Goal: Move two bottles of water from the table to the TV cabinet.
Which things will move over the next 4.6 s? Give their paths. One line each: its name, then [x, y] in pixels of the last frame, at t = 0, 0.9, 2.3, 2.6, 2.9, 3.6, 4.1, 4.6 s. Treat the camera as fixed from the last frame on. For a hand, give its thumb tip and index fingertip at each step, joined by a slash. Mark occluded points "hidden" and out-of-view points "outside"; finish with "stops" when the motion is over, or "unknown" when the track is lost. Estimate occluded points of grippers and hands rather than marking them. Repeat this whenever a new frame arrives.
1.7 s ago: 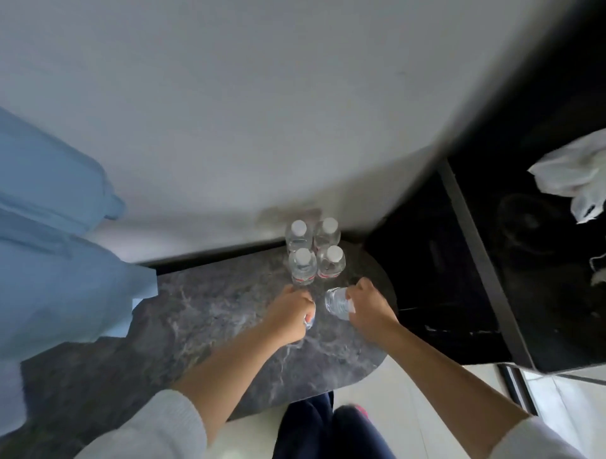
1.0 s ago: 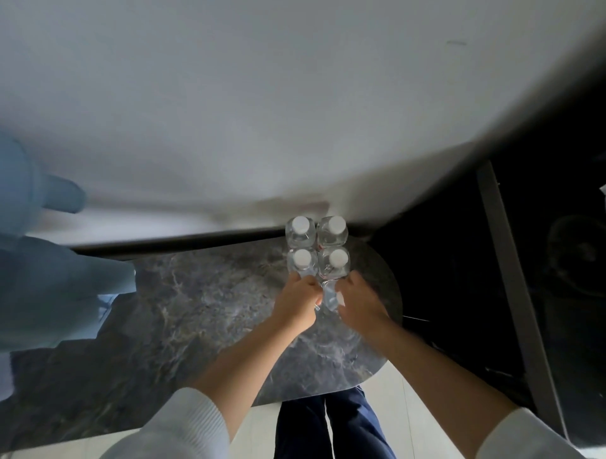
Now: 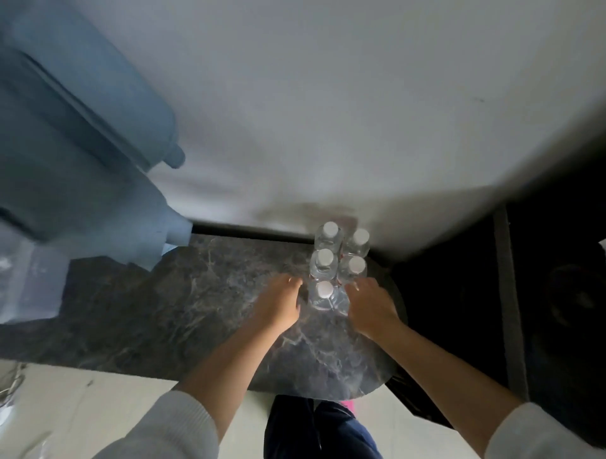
left hand: [294, 293]/[299, 274] outside unknown
right hand: [349, 304]/[342, 283] outside unknown

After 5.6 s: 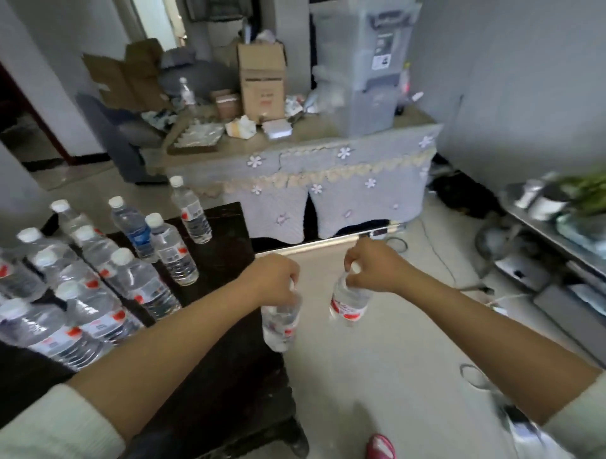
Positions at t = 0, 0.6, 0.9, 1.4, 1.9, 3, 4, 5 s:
clear water bottle with red label: [281, 320] outside outside outside hidden hidden hidden hidden
clear water bottle with red label: [350, 296] outside outside hidden hidden hidden hidden hidden
left hand: [301, 291]/[295, 280] outside outside outside unknown
right hand: [342, 274]/[340, 264] outside outside unknown

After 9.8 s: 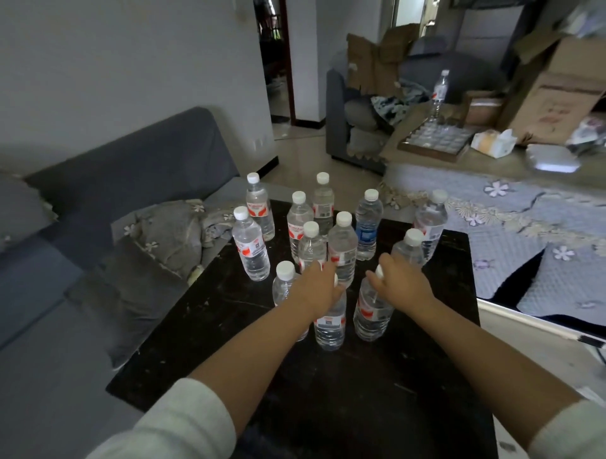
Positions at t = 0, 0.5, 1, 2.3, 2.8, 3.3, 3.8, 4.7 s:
clear water bottle with red label: [329, 321] [332, 325] [417, 366] hidden hidden hidden hidden hidden
clear water bottle with red label: [373, 308] [384, 317] [526, 425] hidden hidden hidden hidden hidden
left hand: [343, 282]/[332, 262] [341, 299]/[334, 284] [474, 367]/[465, 344] unknown
right hand: [365, 269]/[377, 261] [394, 291]/[404, 283] [564, 404]/[578, 391] unknown

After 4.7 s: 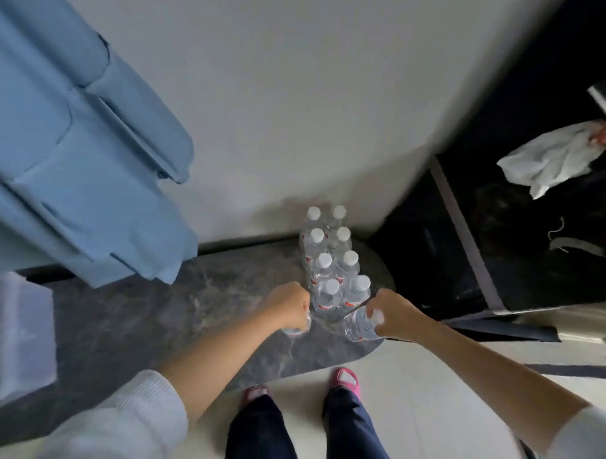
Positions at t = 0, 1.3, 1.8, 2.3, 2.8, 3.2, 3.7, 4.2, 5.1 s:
clear water bottle with red label: [297, 324] [334, 322] [338, 320] [338, 320] [329, 322] stops
left hand: [298, 316]/[299, 318] [339, 324]/[332, 313] [345, 321]/[336, 311] [349, 319]/[336, 310] [281, 347]/[267, 343] outside unknown
right hand: [374, 323]/[366, 315] [364, 321]/[361, 306] [363, 318]/[360, 304] [362, 319]/[358, 305] [330, 305]/[325, 298] [102, 413]/[101, 399] unknown

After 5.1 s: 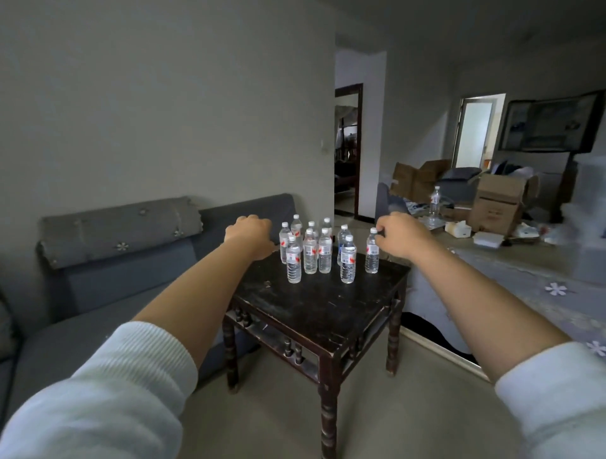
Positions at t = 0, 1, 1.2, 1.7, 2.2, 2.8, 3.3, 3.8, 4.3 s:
clear water bottle with red label: [294, 260] [294, 260] [294, 260] [292, 263] [286, 263] [287, 254] [326, 263] [350, 444] outside
clear water bottle with red label: [310, 253] [310, 253] [310, 253] [310, 253] [308, 255] [310, 259] [329, 277] outside hidden
left hand: [270, 242]/[264, 228] [275, 218]/[273, 216] [282, 223]/[281, 221] [294, 244]/[297, 243] [283, 245]/[285, 245] [288, 238]/[294, 236] [323, 243]/[332, 243] [341, 407]/[370, 418] unknown
right hand: [378, 233]/[379, 232] [313, 214]/[314, 215] [311, 219]/[313, 221] [313, 229]/[313, 229] [308, 238]/[304, 238] [302, 239]/[308, 236] [324, 247]/[326, 247] [302, 444]/outside unknown

